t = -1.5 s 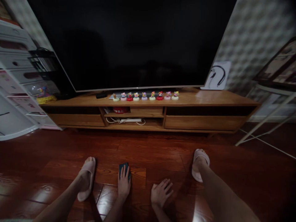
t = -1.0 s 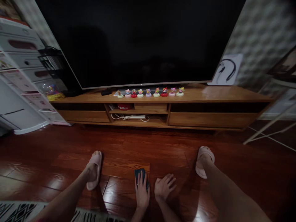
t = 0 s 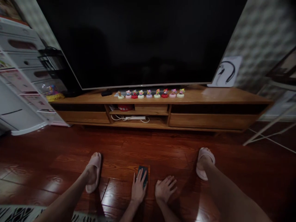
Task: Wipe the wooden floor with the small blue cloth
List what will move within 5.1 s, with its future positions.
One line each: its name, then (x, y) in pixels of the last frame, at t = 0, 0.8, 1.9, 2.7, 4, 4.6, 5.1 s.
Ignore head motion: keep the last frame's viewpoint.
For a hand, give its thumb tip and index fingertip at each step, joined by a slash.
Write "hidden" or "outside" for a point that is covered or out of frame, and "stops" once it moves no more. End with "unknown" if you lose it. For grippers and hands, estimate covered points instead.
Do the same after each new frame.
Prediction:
small blue cloth: (143, 175) (142, 176) (126, 163) (131, 164) (142, 177) (140, 171) (142, 171)
left hand: (144, 182)/(145, 170) (143, 186)/(144, 173) (127, 170)/(127, 161) (132, 170)/(131, 162) (120, 189)/(118, 178) stops
right hand: (163, 182)/(169, 176) (162, 178)/(170, 175) (161, 178)/(170, 176) (161, 178)/(170, 175) (149, 191)/(140, 178) (138, 180)/(136, 169) (148, 179)/(139, 172)

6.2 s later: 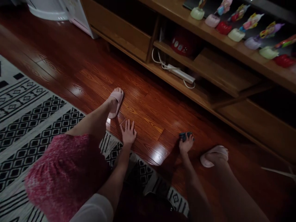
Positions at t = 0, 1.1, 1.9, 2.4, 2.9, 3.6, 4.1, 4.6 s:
small blue cloth: (185, 137) (160, 134) (145, 133) (186, 139) (143, 134) (159, 134) (167, 127) (148, 131)
right hand: (181, 138)/(185, 132) (155, 136)/(157, 128) (141, 138)/(141, 129) (180, 138)/(184, 134) (140, 140)/(139, 130) (153, 138)/(154, 130) (164, 131)/(165, 123) (143, 137)/(143, 128)

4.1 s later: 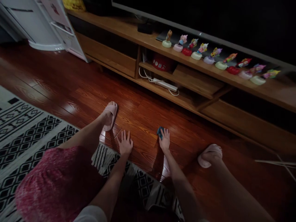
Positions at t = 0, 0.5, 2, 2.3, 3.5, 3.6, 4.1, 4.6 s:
small blue cloth: (161, 133) (144, 140) (140, 143) (157, 137) (147, 140) (153, 138) (187, 136) (127, 114)
left hand: (130, 139)/(129, 131) (130, 140)/(129, 131) (130, 139)/(129, 131) (130, 140)/(129, 131) (131, 140)/(130, 132) (131, 141)/(130, 132) (131, 140)/(130, 131) (133, 142)/(131, 138)
right hand: (159, 137)/(159, 129) (140, 146)/(139, 137) (137, 149)/(134, 141) (159, 142)/(155, 134) (144, 146)/(141, 137) (152, 144)/(148, 136) (185, 132)/(187, 129) (123, 118)/(121, 112)

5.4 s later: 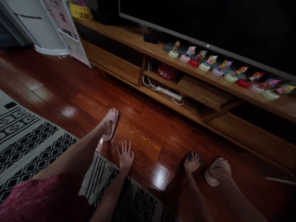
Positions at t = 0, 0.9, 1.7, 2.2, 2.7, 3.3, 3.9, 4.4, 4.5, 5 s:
small blue cloth: (194, 158) (192, 155) (141, 128) (183, 155) (144, 158) (176, 157) (159, 151) (195, 171) (193, 173) (144, 167)
right hand: (189, 156)/(192, 151) (189, 153)/(188, 148) (138, 133)/(136, 127) (179, 154)/(183, 149) (140, 164)/(137, 155) (170, 156)/(174, 150) (156, 156)/(154, 147) (189, 172)/(191, 164) (181, 172)/(185, 164) (138, 173)/(137, 162)

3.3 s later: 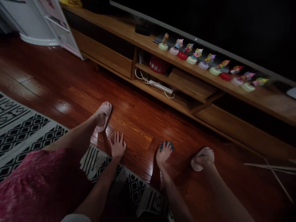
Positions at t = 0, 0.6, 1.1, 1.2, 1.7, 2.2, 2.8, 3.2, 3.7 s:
small blue cloth: (166, 147) (150, 142) (183, 159) (181, 160) (136, 156) (175, 157) (138, 142) (139, 141) (136, 129)
left hand: (123, 142)/(123, 133) (123, 141)/(122, 133) (123, 141)/(121, 133) (123, 141)/(122, 133) (123, 141)/(123, 132) (123, 143)/(123, 133) (133, 147)/(133, 141) (140, 154)/(145, 141) (137, 135)/(140, 127)
right hand: (161, 146)/(165, 141) (148, 146)/(146, 138) (177, 160)/(180, 153) (170, 160)/(174, 153) (130, 161)/(130, 152) (171, 155)/(174, 150) (154, 145)/(155, 137) (157, 149)/(160, 142) (157, 150)/(160, 142)

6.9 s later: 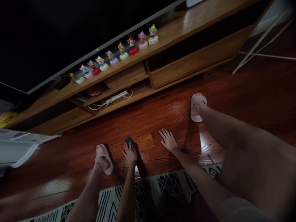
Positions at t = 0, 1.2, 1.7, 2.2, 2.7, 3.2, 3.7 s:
small blue cloth: (130, 145) (154, 149) (150, 138) (147, 133) (149, 140) (148, 141) (148, 136)
left hand: (140, 149)/(137, 144) (160, 154)/(154, 144) (158, 141)/(149, 132) (150, 138)/(148, 128) (152, 142)/(149, 134) (149, 147)/(150, 136) (149, 142)/(149, 131)

